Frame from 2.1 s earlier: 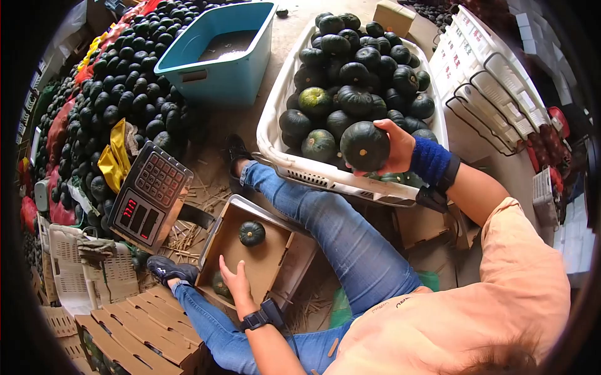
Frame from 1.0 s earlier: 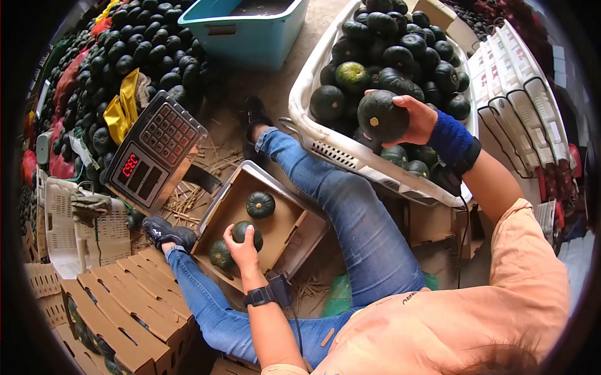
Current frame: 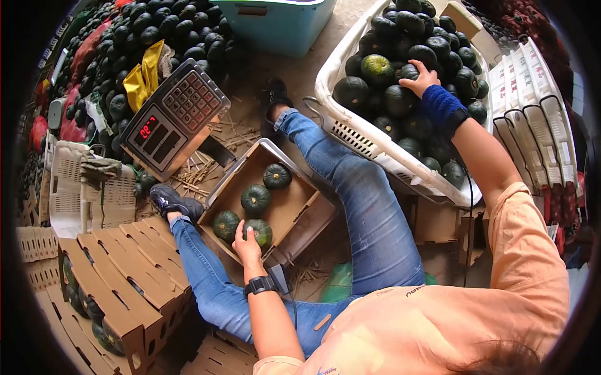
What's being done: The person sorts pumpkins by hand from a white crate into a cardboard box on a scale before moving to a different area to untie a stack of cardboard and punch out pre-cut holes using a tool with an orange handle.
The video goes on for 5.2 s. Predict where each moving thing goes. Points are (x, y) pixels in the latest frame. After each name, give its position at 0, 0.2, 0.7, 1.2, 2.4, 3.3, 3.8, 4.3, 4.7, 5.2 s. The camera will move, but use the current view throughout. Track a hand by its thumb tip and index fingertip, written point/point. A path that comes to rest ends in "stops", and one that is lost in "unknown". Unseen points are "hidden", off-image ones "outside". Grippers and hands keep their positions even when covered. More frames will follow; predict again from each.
brown cardboard tray box: (260, 203) (260, 203) (260, 203) (260, 203) (265, 247) (241, 318) hidden hidden hidden hidden
brown cardboard tray box: hidden hidden hidden hidden hidden hidden (502, 229) (531, 219) (508, 215) (260, 261)
dark green pumpkin: (276, 176) (276, 176) (276, 176) (276, 176) (253, 193) (220, 318) hidden hidden hidden hidden
mottled green pumpkin: (226, 225) (226, 225) (226, 225) (226, 225) (194, 321) (259, 341) hidden hidden hidden hidden
dark green pumpkin: (255, 199) (255, 199) (255, 199) (255, 199) (236, 270) (239, 332) hidden hidden hidden hidden
dark green pumpkin: (257, 233) (253, 237) (253, 237) (253, 237) (246, 340) (253, 320) hidden hidden hidden hidden
dark green pumpkin: (409, 75) (424, 81) (348, 180) (273, 191) (294, 281) (232, 304) hidden hidden hidden hidden
left hand: (249, 229)/(242, 221) (240, 234)/(231, 230) (271, 233)/(264, 223) (299, 248)/(279, 233) (233, 348)/(221, 331) (272, 328)/(273, 321) (251, 330)/(247, 327) (229, 355)/(214, 327) (333, 338)/(370, 257) (249, 319)/(214, 298)
right hand: (400, 82)/(411, 61) (435, 68)/(416, 65) (379, 148)/(329, 159) (280, 209)/(269, 186) (359, 239)/(312, 192) (403, 308)/(393, 300) (469, 244)/(482, 239) (541, 219)/(538, 209) (496, 273)/(483, 265) (421, 224)/(420, 218)

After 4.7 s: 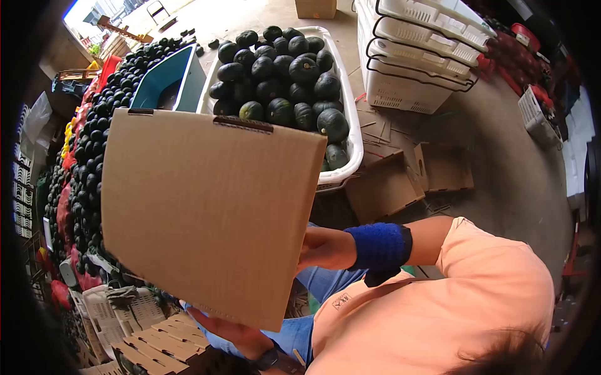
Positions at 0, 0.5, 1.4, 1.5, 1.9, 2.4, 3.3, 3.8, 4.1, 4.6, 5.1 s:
brown cardboard tray box: (211, 216) (202, 302) (234, 268) stops
dark green pumpkin: (332, 125) (332, 125) (259, 179) (252, 192) (220, 257) (240, 279) (244, 284) stops
dark green pumpkin: (254, 139) (254, 139) (254, 139) (254, 139) (254, 139) (254, 139) (217, 162) (224, 245) stops
yellow-green pumpkin: (229, 129) (229, 129) (229, 129) (229, 129) (229, 129) (229, 129) (229, 129) (224, 132) (201, 164) (238, 246) (238, 245)
dark green pumpkin: (222, 159) (222, 159) (222, 159) (222, 159) (222, 159) (222, 159) (222, 159) (222, 159) (222, 157) (221, 152) (225, 266)
dark green pumpkin: (284, 170) (284, 170) (284, 170) (284, 170) (284, 170) (284, 170) (284, 170) (284, 170) (284, 170) (284, 170) (260, 169)
left hand: (184, 318)/(201, 274) (209, 338)/(189, 332) (241, 256)/(224, 245) (235, 256)/(219, 243) (218, 259)/(203, 255) (229, 275)/(224, 273) (216, 246)/(193, 241) (219, 243)/(211, 241) (193, 232)/(190, 220) (250, 245)/(236, 238) (208, 269)/(214, 254)
right hand: (302, 248)/(278, 248) (277, 230)/(279, 225) (267, 149)/(236, 174) (257, 163)/(228, 186) (238, 261)/(223, 244) (243, 122)/(245, 102) (206, 153)/(201, 158) (225, 142)/(213, 126) (194, 144)/(188, 148) (212, 144)/(216, 147) (256, 167)/(245, 167)

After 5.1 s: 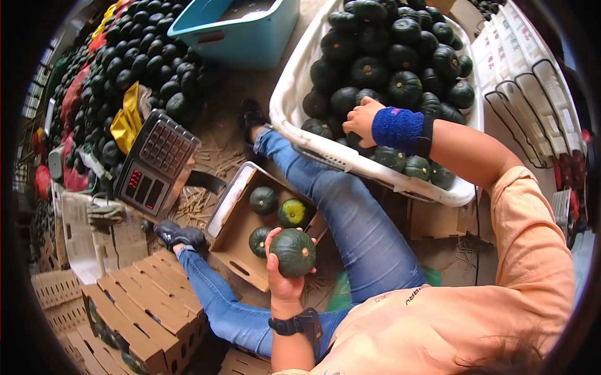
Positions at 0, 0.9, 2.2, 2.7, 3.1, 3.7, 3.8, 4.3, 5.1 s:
brown cardboard tray box: (265, 228) (265, 228) (241, 247) outside (257, 373) (278, 366) (278, 366) (278, 366) hidden
brown cardboard tray box: (434, 217) (434, 217) (434, 217) (434, 217) (434, 217) (434, 217) (434, 217) (474, 266) (233, 308)
dark green pumpkin: (262, 241) (262, 241) (265, 274) (322, 367) (286, 355) hidden hidden hidden hidden
dark green pumpkin: (264, 200) (264, 200) (228, 207) (216, 358) outside hidden hidden hidden hidden
yellow-green pumpkin: (293, 213) (293, 213) (262, 211) (227, 347) (231, 353) (248, 351) (248, 351) (248, 351) hidden
dark green pumpkin: (291, 252) (239, 265) (243, 249) outside (258, 357) hidden hidden hidden hidden
dark green pumpkin: (362, 139) (272, 255) (225, 261) outside outside hidden hidden hidden hidden
left hand: (271, 255)/(276, 229) (280, 275)/(244, 252) (198, 278)/(198, 275) outside outside (267, 371)/(262, 369) (262, 374)/(255, 372) (234, 371)/(225, 362) (271, 372)/(267, 349)
right hand: (363, 136)/(348, 128) (319, 278)/(297, 244) (292, 245)/(294, 245) (281, 358)/(298, 353) outside (459, 244)/(464, 226) (442, 243)/(447, 225) (490, 257)/(483, 257) (443, 160)/(455, 155)

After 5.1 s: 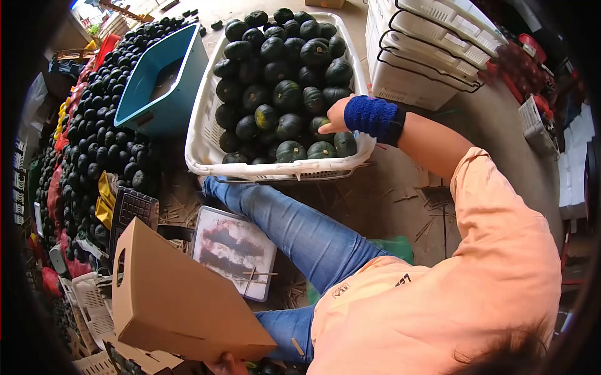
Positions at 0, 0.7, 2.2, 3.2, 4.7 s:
brown cardboard tray box: (183, 295) (211, 258) (222, 258) stops
green pumpkin with pale blemishes: (321, 128) (316, 136) (220, 231) stops
ribbed green pumpkin: (290, 153) (290, 153) (302, 152) (218, 278) (218, 278)
green pumpkin with yellow patch: (266, 116) (266, 116) (266, 116) (254, 193) (234, 288)
ribbed green pumpkin: hidden hidden hidden (272, 140) (208, 192)
left hand: (224, 349)/(220, 331) (245, 272)/(241, 265) (224, 219)/(197, 209) (209, 245)/(196, 225) (214, 258)/(201, 248)
right hand: (324, 135)/(339, 125) (324, 102)/(290, 124) (267, 117)/(251, 145) (246, 193)/(235, 158) (231, 179)/(217, 178)

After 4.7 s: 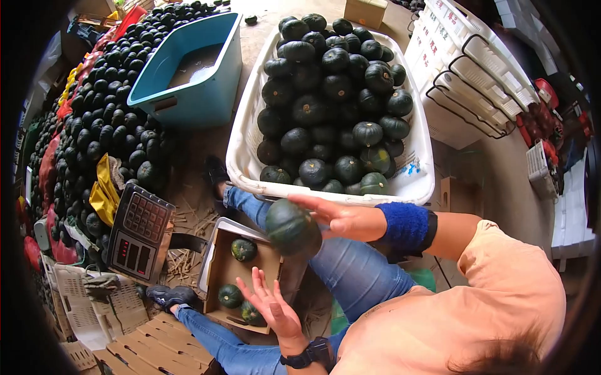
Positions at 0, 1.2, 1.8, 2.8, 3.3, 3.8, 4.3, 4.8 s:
ribbed green pumpkin: (293, 228) (243, 325) (236, 327) (300, 312) (297, 307) (290, 309) (262, 320) (291, 316)
dark green pumpkin: (367, 133) (306, 131) (237, 282) (239, 278) stops
dark green pumpkin: hidden hidden hidden hidden (376, 72) (350, 108) (249, 270) (249, 277)
left hand: (267, 296)/(242, 279) (228, 334)/(233, 313) (225, 345)/(227, 318) (275, 316)/(286, 301) (268, 307)/(282, 298) (260, 313)/(274, 302) (237, 333)/(242, 316) (248, 331)/(258, 311)
right hand: (337, 219)/(299, 209) (313, 140)/(292, 133) (258, 294)/(241, 288) (366, 98)/(366, 76) (368, 75)/(375, 55) (354, 100)/(341, 87) (264, 276)/(242, 261) (285, 327)/(270, 303)

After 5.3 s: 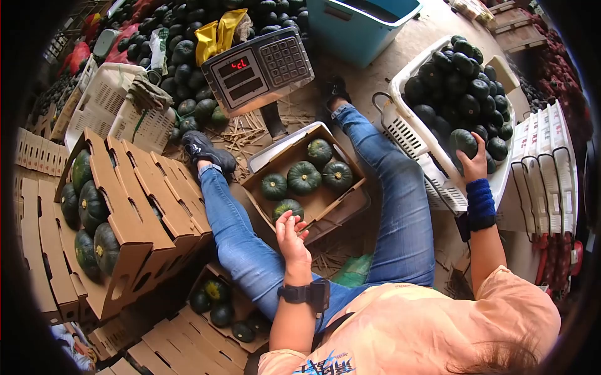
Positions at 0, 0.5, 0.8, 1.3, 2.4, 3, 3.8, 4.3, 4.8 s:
brown cardboard tray box: (303, 180) (304, 182) (300, 182) (282, 271) (221, 312) stops
brown cardboard tray box: hidden hidden hidden hidden (486, 265) (483, 265) (472, 266) (520, 217) (529, 176)
green pumpkin with pale blemishes: (319, 151) (319, 151) (316, 145) (235, 218) hidden hidden (191, 309) stops
ribbed green pumpkin: (273, 186) (274, 185) (273, 186) (262, 327) hidden hidden hidden (242, 350) (242, 350)
green pumpkin with yellow patch: (288, 212) (288, 213) (293, 214) (316, 325) hidden hidden hidden (252, 331) (252, 331)
ribbed green pumpkin: (463, 143) (440, 144) (440, 144) (440, 144) (440, 144) (440, 144) (327, 188) (320, 205) (320, 202)
dark green pumpkin: (303, 177) (304, 178) (304, 173) (270, 273) hidden hidden (220, 326) stops
dark green pumpkin: (337, 175) (337, 176) (338, 167) (301, 217) hidden hidden (211, 298) stops
left hand: (289, 218)/(289, 212) (269, 203)/(264, 209) (267, 215)/(266, 215) (289, 347)/(294, 345) (274, 337)/(276, 334) (474, 139)/(458, 122) (331, 184)/(314, 181) (289, 203)/(259, 204) (331, 213)/(321, 186)
right hand: (461, 149)/(471, 133) (331, 202)/(333, 211) (333, 202)/(334, 202) (346, 269)/(336, 255) (474, 254)/(479, 256) (467, 260)/(474, 265) (459, 266)/(455, 269) (496, 259)/(494, 256) (500, 246)/(499, 237)

